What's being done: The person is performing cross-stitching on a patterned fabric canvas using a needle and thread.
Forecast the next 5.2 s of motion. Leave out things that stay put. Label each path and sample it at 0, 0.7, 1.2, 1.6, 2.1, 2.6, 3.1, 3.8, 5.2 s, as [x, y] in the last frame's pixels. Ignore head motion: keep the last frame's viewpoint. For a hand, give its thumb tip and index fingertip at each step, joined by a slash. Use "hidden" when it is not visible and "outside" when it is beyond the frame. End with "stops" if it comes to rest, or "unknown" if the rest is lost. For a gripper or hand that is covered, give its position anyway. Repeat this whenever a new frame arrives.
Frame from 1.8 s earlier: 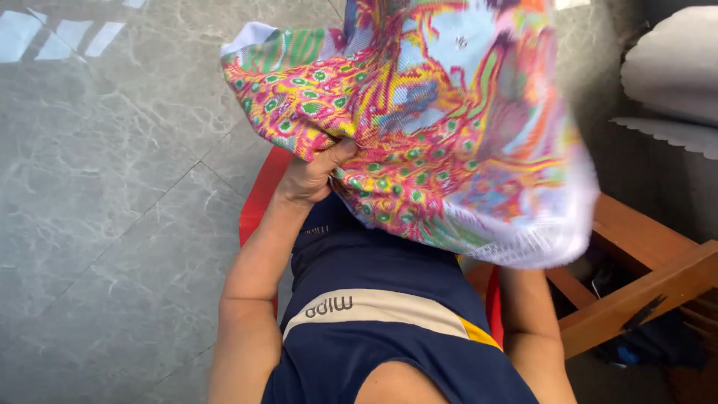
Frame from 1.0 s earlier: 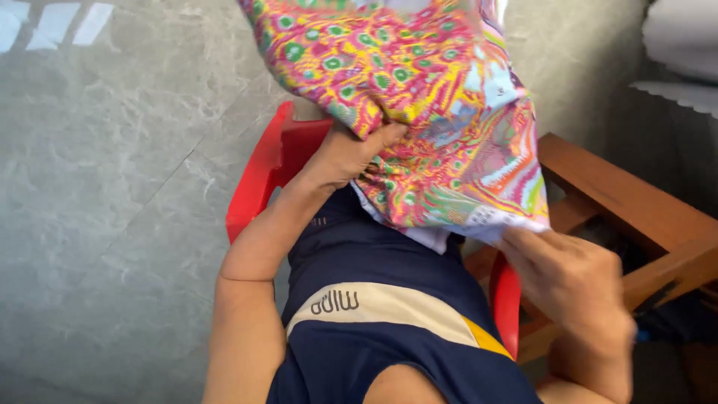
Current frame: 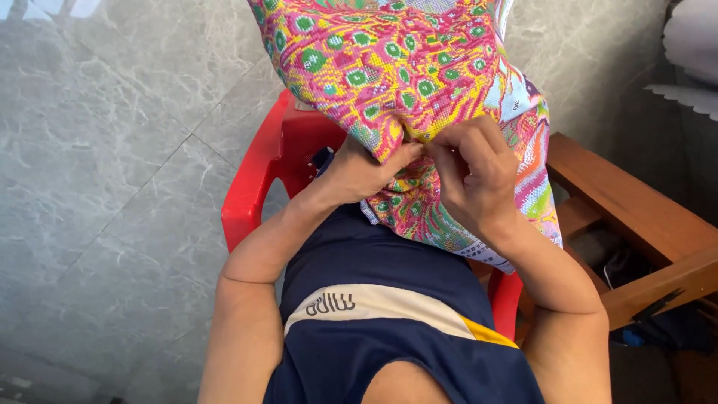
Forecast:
colorful cross-stitch fabric canvas: [421, 118] [422, 103] [416, 105] [412, 94] [410, 92] [411, 95] [409, 98] [403, 104] [400, 104]
needle with pink thread: hidden [532, 52] [516, 95] [422, 125] [419, 118] [418, 115] [415, 122] hidden [408, 134]
left hand: [425, 149]/[409, 119] [408, 129]/[397, 95] [401, 131]/[395, 93] [400, 117]/[380, 80] [402, 115]/[389, 81] [400, 122]/[383, 85] [399, 127]/[398, 94] [404, 140]/[387, 105] [393, 136]/[388, 100]
right hand: [434, 137]/[436, 143] outside/[607, 9] [579, 44]/[575, 38] [434, 116]/[422, 117] [432, 115]/[420, 116] [436, 113]/[418, 116] [427, 114]/[418, 117] [403, 127]/[399, 126] [429, 127]/[415, 132]

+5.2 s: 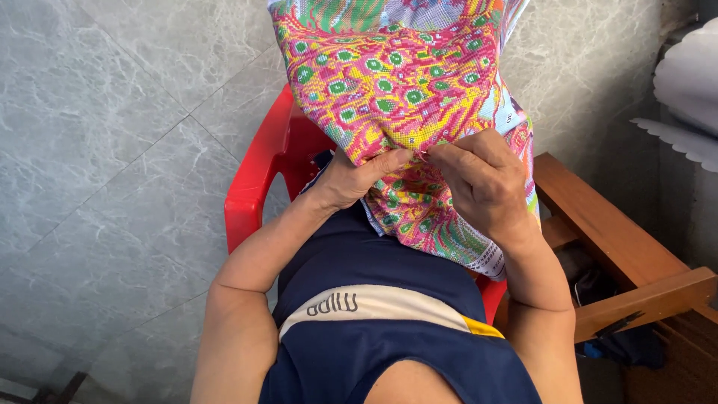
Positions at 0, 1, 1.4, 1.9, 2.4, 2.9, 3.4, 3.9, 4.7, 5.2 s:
left hand: [407, 153]/[407, 118] [409, 152]/[413, 121] [412, 168]/[416, 137] [419, 169]/[408, 132] [416, 148]/[405, 110] [411, 158]/[404, 115] [409, 155]/[403, 115] [418, 160]/[406, 119] [413, 155]/[417, 122] [415, 159]/[424, 129]
right hand: [444, 150]/[431, 153] [437, 146]/[433, 153] [451, 146]/[439, 141] [412, 175]/[401, 173] [452, 267]/[432, 279] [450, 147]/[437, 153] [443, 150]/[426, 150] [442, 148]/[432, 155] [435, 148]/[432, 154] [433, 154]/[432, 158]

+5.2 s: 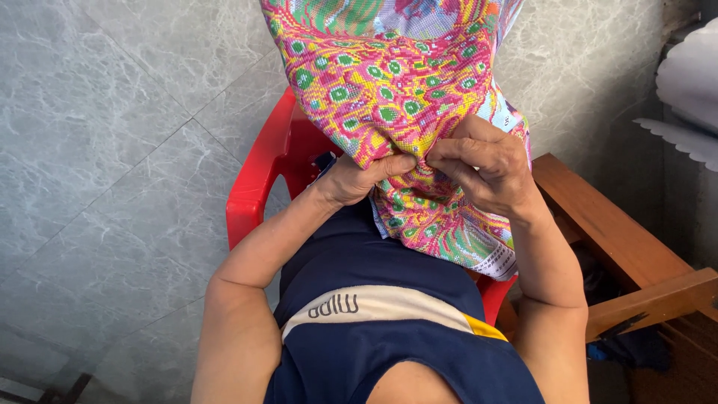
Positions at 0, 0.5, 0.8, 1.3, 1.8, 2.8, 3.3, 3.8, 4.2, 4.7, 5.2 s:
needle with pink thread: [423, 163] [428, 162] [420, 167] [395, 206] [370, 246] [424, 159] [423, 156] [421, 155] [423, 154] [426, 154] hidden
left hand: [413, 159]/[422, 129] [415, 166]/[422, 139] [414, 172]/[421, 143] [414, 174]/[405, 141] [410, 171]/[411, 136] [404, 161]/[405, 129] [406, 163]/[408, 130] [403, 160]/[397, 122] [410, 151]/[403, 118] stops
right hand: [431, 154]/[429, 158] [445, 156]/[438, 159] [440, 157]/[428, 158] [415, 176]/[412, 181] [366, 290]/[348, 280] [443, 157]/[429, 157] [441, 158]/[428, 155] [442, 145]/[431, 149] stops

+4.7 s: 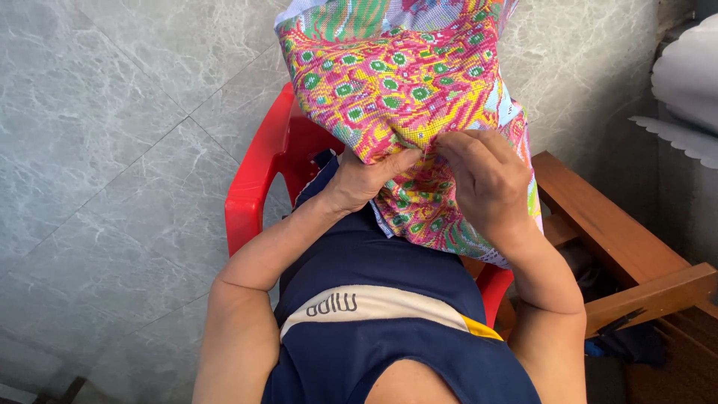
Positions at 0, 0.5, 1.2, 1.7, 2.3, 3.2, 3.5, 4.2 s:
needle with pink thread: [430, 149] hidden hidden hidden [368, 227] [430, 158] [424, 154] [423, 153]
left hand: [412, 154]/[405, 117] [412, 149]/[404, 115] [416, 158]/[411, 117] [410, 169]/[404, 133] [409, 173]/[409, 134] [408, 154]/[405, 115] stops
right hand: [445, 143]/[436, 142] [445, 138]/[435, 140] [447, 139]/[436, 143] [401, 173]/[398, 169] [392, 285]/[374, 282] [463, 147]/[445, 151] [444, 151]/[429, 148] [451, 150]/[431, 152]

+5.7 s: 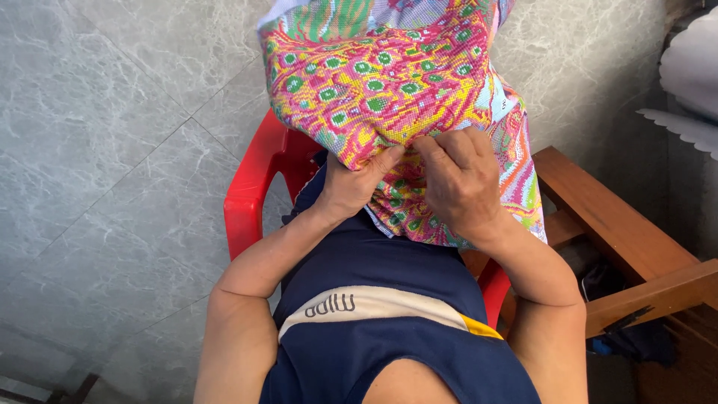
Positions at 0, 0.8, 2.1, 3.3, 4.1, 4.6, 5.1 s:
colorful cross-stitch fabric canvas: [413, 118] [414, 115] [413, 124] [413, 126] stops
needle with pink thread: [411, 145] [417, 145] [425, 158] hidden [412, 193] [417, 169] [417, 166]
left hand: [400, 151]/[383, 114] [406, 146]/[393, 105] [412, 152]/[422, 127] [399, 173]/[399, 141] [398, 171]/[405, 141] stops
right hand: [433, 143]/[417, 145] [433, 136]/[424, 141] [431, 150]/[430, 155] [394, 208]/[390, 206] [425, 196]/[415, 196] [431, 169]/[427, 167] [433, 168]/[427, 165]

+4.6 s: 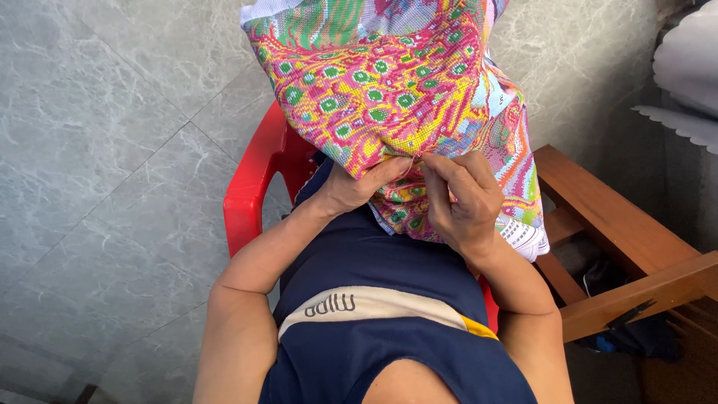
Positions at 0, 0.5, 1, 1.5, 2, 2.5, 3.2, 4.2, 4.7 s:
colorful cross-stitch fabric canvas: [409, 123] [411, 121] [412, 124] [412, 127] [424, 129] [432, 133] [425, 145] stops
needle with pink thread: [416, 158] [416, 155] [417, 156] [417, 158] [408, 151] [410, 157] [407, 172] [406, 169] [419, 166]
right hand: [430, 159]/[426, 156] [432, 156]/[426, 154] [433, 156]/[427, 156] [432, 158]/[423, 160] [421, 150]/[413, 152] [419, 155]/[417, 157] [414, 172]/[413, 173] [412, 170]/[411, 171] [433, 161]/[439, 155]

